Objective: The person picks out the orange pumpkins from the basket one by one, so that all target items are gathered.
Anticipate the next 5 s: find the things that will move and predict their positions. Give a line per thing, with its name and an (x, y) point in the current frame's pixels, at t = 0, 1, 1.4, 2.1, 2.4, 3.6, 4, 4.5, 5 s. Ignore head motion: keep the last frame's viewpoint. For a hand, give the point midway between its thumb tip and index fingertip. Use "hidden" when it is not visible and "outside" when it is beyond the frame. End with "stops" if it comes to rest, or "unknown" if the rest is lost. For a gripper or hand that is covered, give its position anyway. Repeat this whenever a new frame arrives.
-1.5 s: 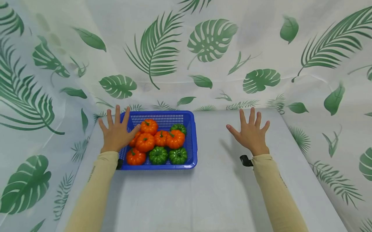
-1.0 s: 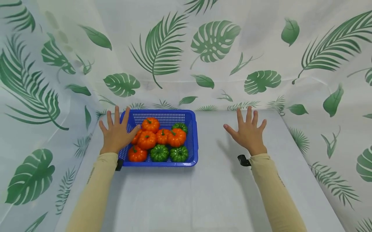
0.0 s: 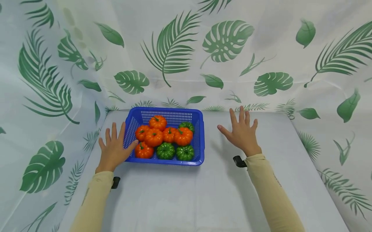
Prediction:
orange pumpkin: (184, 137) (184, 137) (184, 137) (181, 136) (181, 136) (200, 125) (211, 125) (215, 129) (215, 134)
left hand: (137, 132) (135, 142) (136, 143) unknown
right hand: (231, 118) (211, 120) (195, 123) (185, 132) (185, 133) (205, 124) (216, 123) (220, 127) (221, 131)

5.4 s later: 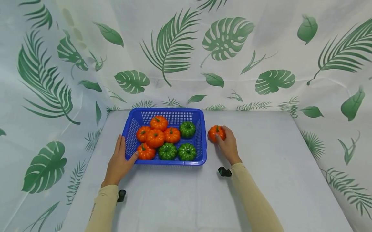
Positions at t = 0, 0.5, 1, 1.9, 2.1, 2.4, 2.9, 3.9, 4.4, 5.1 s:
orange pumpkin: (155, 138) (155, 138) (155, 138) (155, 138) (155, 138) (155, 137) (155, 137) (158, 134) (171, 129) (190, 130)
right hand: (225, 130) (225, 120) (214, 114) (167, 128) (163, 131) (161, 134) (162, 135) (165, 134) (178, 128) (197, 129)

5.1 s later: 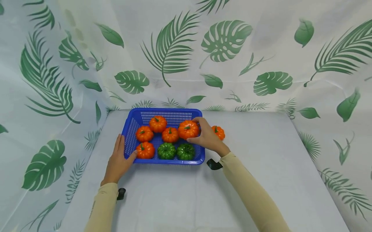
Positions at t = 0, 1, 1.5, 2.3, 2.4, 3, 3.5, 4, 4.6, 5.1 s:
orange pumpkin: (188, 130) (219, 139) (220, 148) (218, 152) stops
right hand: (196, 130) (227, 139) (229, 148) (227, 152) (227, 152) (231, 143) (224, 132) (210, 121) (185, 114) (171, 116)

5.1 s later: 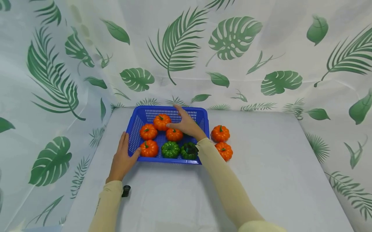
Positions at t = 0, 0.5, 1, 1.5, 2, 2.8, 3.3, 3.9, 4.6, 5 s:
orange pumpkin: (162, 122) (162, 122) (161, 122) (161, 121) (168, 119) (190, 116) (211, 115) (230, 121) (244, 133) (241, 136)
right hand: (176, 114) (171, 118) (168, 120) (168, 119) (174, 117) (197, 113) (218, 114) (237, 120) (251, 132) (249, 135)

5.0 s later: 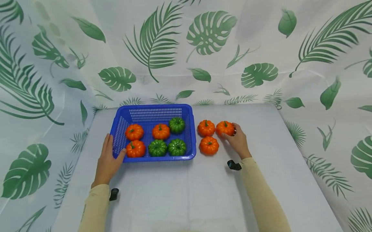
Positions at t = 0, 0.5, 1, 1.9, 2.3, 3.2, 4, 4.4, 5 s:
right hand: (234, 128) (233, 126) (230, 118) (195, 118) (183, 122) (166, 126) (164, 131) (162, 130) (163, 126)

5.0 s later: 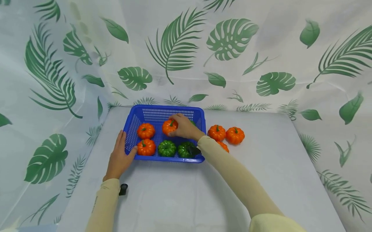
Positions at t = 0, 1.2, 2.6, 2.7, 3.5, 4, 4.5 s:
orange pumpkin: (171, 128) (194, 127) (237, 147) (239, 148) (241, 156) (240, 154) (239, 152)
right hand: (175, 127) (199, 126) (241, 145) (243, 147) (247, 154) (247, 152) (245, 151)

